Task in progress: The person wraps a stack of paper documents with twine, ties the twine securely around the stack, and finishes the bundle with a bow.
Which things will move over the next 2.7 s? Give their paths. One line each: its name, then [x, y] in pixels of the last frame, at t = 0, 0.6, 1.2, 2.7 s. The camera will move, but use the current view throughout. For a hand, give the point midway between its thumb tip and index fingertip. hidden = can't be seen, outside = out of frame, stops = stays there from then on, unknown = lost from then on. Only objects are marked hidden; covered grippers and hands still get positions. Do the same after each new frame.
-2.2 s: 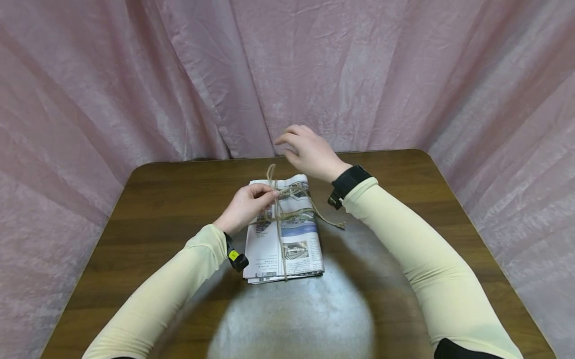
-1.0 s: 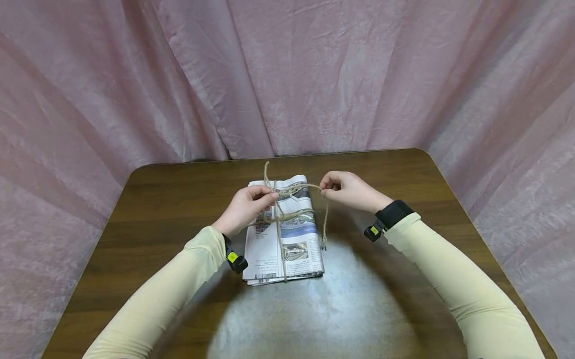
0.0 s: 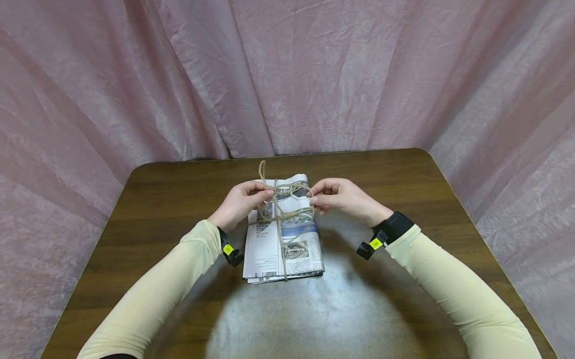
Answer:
right hand: [308, 199] [296, 198] [283, 215] [277, 212]

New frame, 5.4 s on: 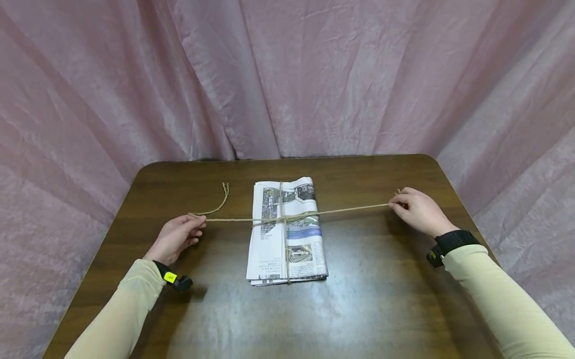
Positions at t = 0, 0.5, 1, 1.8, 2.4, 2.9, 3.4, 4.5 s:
left hand: [205, 219] [205, 224] [217, 220] [242, 237] [236, 231] [235, 229] [197, 230] [223, 195]
right hand: [386, 205] [385, 209] [368, 204] [326, 218] [330, 215] [330, 213] [326, 209] [299, 205]

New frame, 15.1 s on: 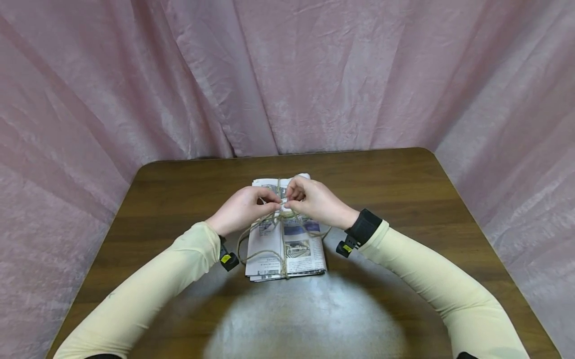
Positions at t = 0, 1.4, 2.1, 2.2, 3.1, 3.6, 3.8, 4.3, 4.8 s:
left hand: [277, 206] [262, 208] [252, 217] [252, 216] [254, 220] stops
right hand: [284, 201] [273, 249] [313, 196] [321, 191] [330, 196] [300, 222] [297, 224] [294, 219] [294, 219]

